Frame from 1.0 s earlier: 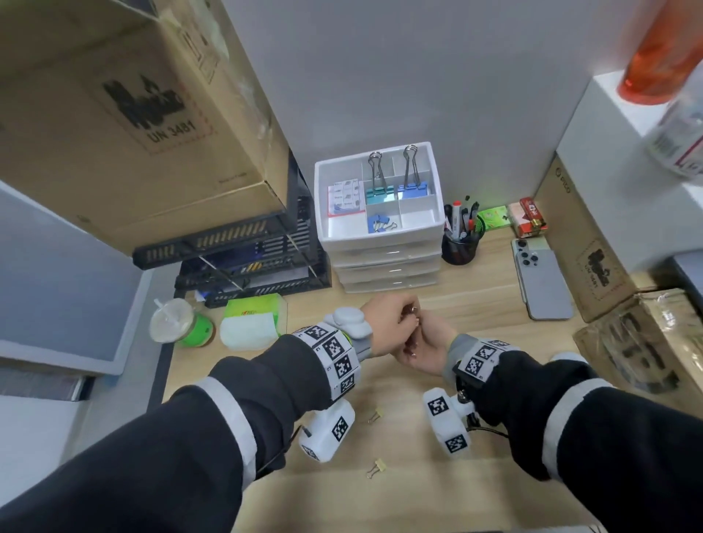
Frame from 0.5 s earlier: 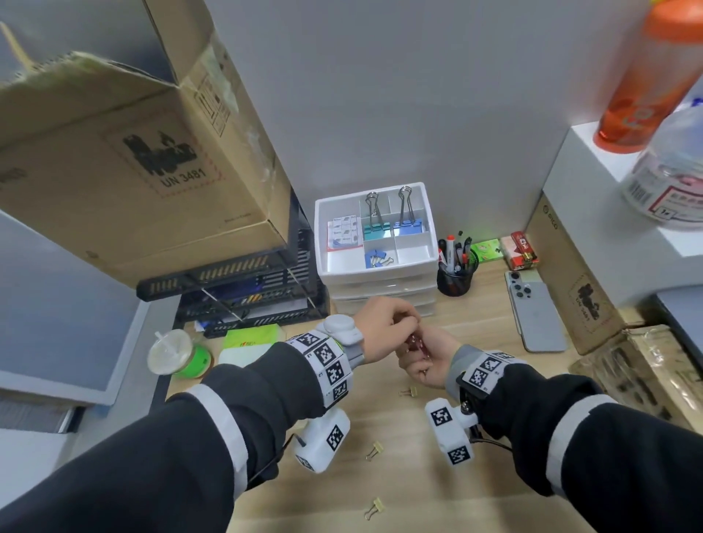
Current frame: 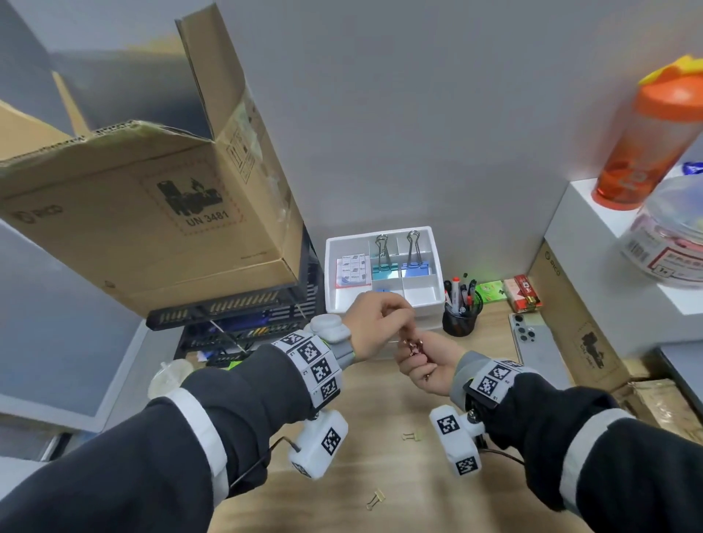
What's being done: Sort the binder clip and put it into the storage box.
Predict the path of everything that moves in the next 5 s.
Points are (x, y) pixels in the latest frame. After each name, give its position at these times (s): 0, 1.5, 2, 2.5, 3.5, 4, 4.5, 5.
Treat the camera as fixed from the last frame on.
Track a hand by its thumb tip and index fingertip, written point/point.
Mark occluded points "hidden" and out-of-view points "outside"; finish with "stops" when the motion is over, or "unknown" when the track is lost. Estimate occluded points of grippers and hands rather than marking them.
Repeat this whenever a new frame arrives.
small pink binder clips: (415, 347) hidden (403, 247) (403, 247) hidden hidden hidden hidden
small yellow binder clip: (376, 499) (376, 499) (376, 499) (376, 499) hidden hidden (358, 463) hidden
small yellow binder clip: outside outside outside outside outside outside (384, 471) (390, 368)
left hand: (409, 315)/(412, 325) (342, 274)/(339, 278) (341, 276)/(338, 282) (346, 321)/(343, 317) (384, 495)/(376, 487) (341, 492)/(343, 480) (358, 459)/(357, 452) (381, 361)/(371, 357)
right hand: (395, 326)/(406, 343) (411, 241)/(411, 236) (418, 217)/(416, 219) (368, 314)/(362, 312) (408, 470)/(410, 478) outside (381, 462)/(372, 465) (380, 352)/(378, 359)

